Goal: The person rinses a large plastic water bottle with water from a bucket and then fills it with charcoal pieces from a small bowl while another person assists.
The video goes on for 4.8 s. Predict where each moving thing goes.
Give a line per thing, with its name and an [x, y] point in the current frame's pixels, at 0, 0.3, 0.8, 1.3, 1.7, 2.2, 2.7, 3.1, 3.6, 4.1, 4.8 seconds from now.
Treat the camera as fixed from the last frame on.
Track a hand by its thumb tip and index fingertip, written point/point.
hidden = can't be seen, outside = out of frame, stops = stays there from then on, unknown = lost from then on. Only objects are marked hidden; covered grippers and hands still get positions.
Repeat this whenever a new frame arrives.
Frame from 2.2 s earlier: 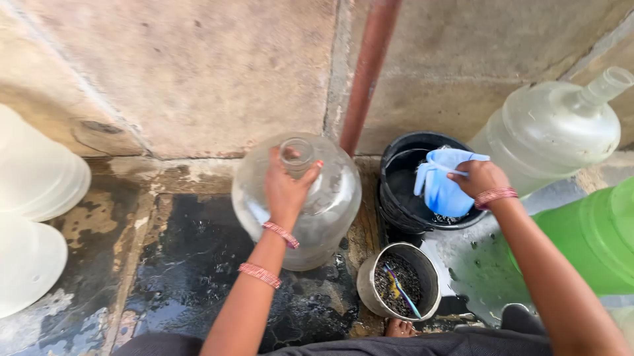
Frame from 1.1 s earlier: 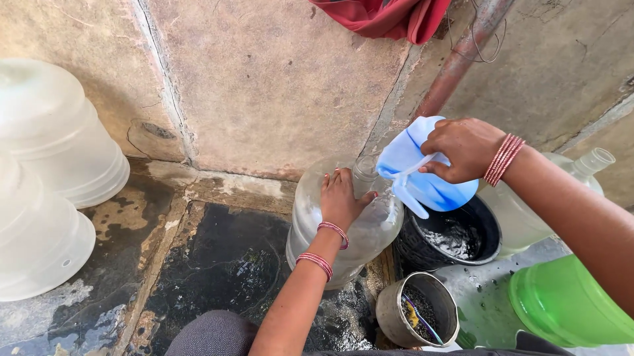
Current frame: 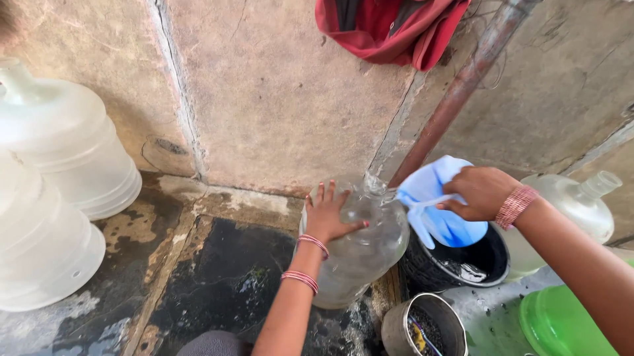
large clear plastic water bottle: [353, 242] [349, 232] [348, 236] [364, 203] [332, 186] [357, 185] [431, 184] [329, 238] [385, 179] [338, 223] [327, 242]
blue and white plastic mug: [443, 202] [461, 228] [455, 243] stops
left hand: [364, 228]/[347, 193] [298, 217]/[295, 221] [293, 258]/[285, 262] [273, 264]/[292, 248] [260, 267]/[275, 240] [272, 255]/[291, 235] [228, 202]/[252, 169] [272, 176]/[227, 179] [270, 168]/[270, 139] [267, 176]/[237, 179] [265, 190]/[224, 194]
right hand: [441, 207]/[446, 195] [458, 236]/[468, 231] [400, 196]/[409, 173] [392, 157]/[409, 123] [355, 132]/[372, 102] [363, 108]/[382, 87] outside/[605, 175] [433, 246]/[421, 255] [499, 225]/[479, 218] [449, 237]/[439, 256] [432, 242]/[418, 261]

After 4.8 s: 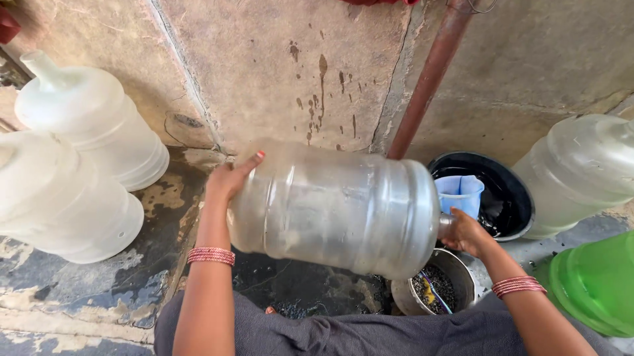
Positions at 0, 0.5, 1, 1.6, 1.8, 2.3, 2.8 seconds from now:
large clear plastic water bottle: [333, 208] [356, 118] [386, 154] [426, 135] [429, 109] [440, 142] hidden
left hand: [260, 158]/[229, 165] [232, 170]/[206, 99] [364, 175]/[344, 81] [456, 161]/[452, 30] unknown
right hand: [451, 207]/[436, 227] [472, 169]/[458, 169] [388, 230]/[386, 227] [370, 225]/[371, 219] [364, 213]/[366, 207] unknown

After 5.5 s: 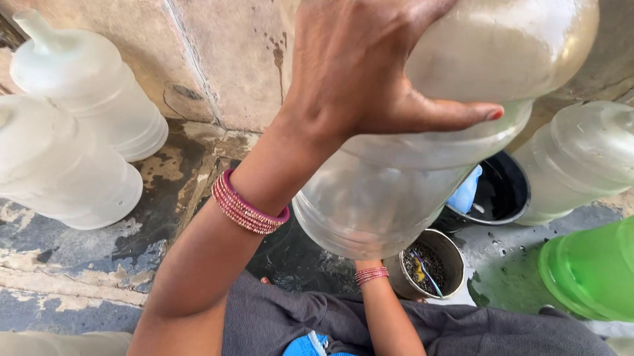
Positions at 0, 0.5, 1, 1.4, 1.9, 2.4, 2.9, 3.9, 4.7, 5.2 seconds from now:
large clear plastic water bottle: [426, 114] [446, 112] [469, 109] [417, 89] [402, 83] [423, 46] [319, 84] [361, 83] [390, 59] [329, 91]

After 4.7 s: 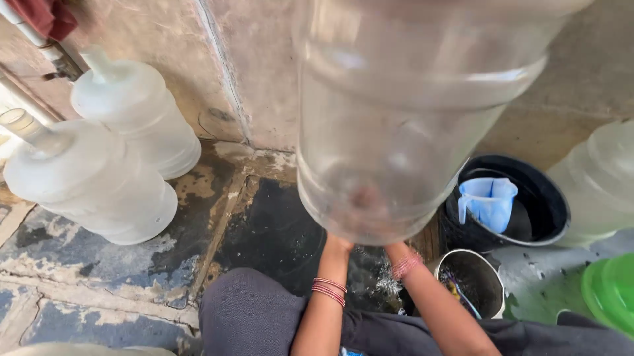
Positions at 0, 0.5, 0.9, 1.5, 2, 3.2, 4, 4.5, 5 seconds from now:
large clear plastic water bottle: [411, 94] [354, 126] [371, 203] [405, 220] [399, 207] [382, 216] [365, 216] [372, 217] [379, 216]
blue and white plastic mug: [487, 203] [487, 203] [487, 203] [487, 203] [486, 200] [506, 175] [426, 203] [437, 173] [443, 163]
left hand: [338, 205]/[350, 199] [375, 237]/[391, 240] [470, 299]/[485, 279] [463, 298]/[467, 291] [402, 200]/[368, 162] [390, 207]/[371, 170] [400, 210]/[380, 178] [355, 184]/[332, 168] [346, 186]/[335, 174]
right hand: [354, 212]/[362, 195] [407, 215]/[415, 193] [442, 228]/[441, 207] [412, 193]/[415, 172] [474, 212]/[478, 184] [511, 181]/[519, 172] [443, 191]/[444, 179] [460, 167]/[460, 154] [447, 170]/[451, 159]

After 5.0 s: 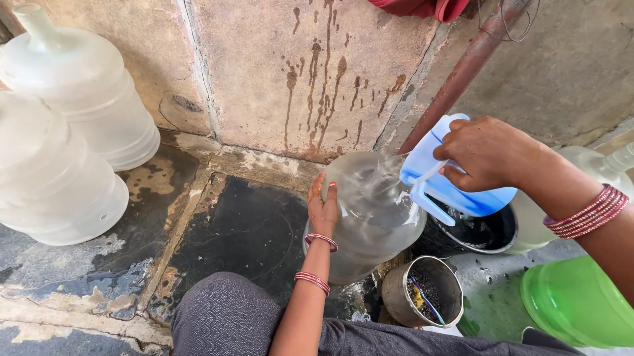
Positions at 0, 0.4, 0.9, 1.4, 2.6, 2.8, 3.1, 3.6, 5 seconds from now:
large clear plastic water bottle: [365, 216] [367, 216] [362, 223] [353, 188] [399, 200] [395, 163] [452, 131] [342, 192] [360, 169]
blue and white plastic mug: [456, 168] [463, 169] [454, 214] [502, 214] stops
left hand: [333, 185]/[321, 172] [317, 190]/[315, 183] [301, 223]/[301, 222] [282, 239]/[293, 244] [298, 211]/[310, 205] [255, 186]/[256, 174] [337, 105]/[329, 83] [272, 151]/[238, 144] [284, 153]/[250, 125]
right hand: [447, 174]/[449, 164] [457, 175]/[457, 165] [445, 194]/[453, 198] [354, 154]/[367, 128] [463, 99]/[491, 108] [558, 141]/[548, 143] [551, 177]/[518, 182] [449, 210]/[436, 226] [465, 201]/[445, 200]

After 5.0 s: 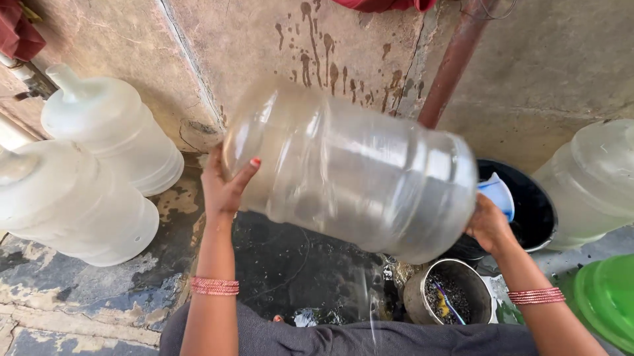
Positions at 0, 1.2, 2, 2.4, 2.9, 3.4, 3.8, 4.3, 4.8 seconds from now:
large clear plastic water bottle: [349, 170] [329, 214] [430, 110] [400, 109] [440, 110] [409, 122] [426, 43] [432, 26] [353, 69]
left hand: [257, 163]/[231, 139] [259, 180]/[233, 189] [463, 118]/[430, 6] unknown
right hand: [478, 195]/[458, 194] [440, 231]/[434, 227] [378, 207]/[373, 197] [368, 212]/[365, 199] [385, 211]/[386, 197] [361, 224]/[363, 205] [351, 213]/[354, 194] [345, 212]/[351, 191] [337, 204]/[343, 180]

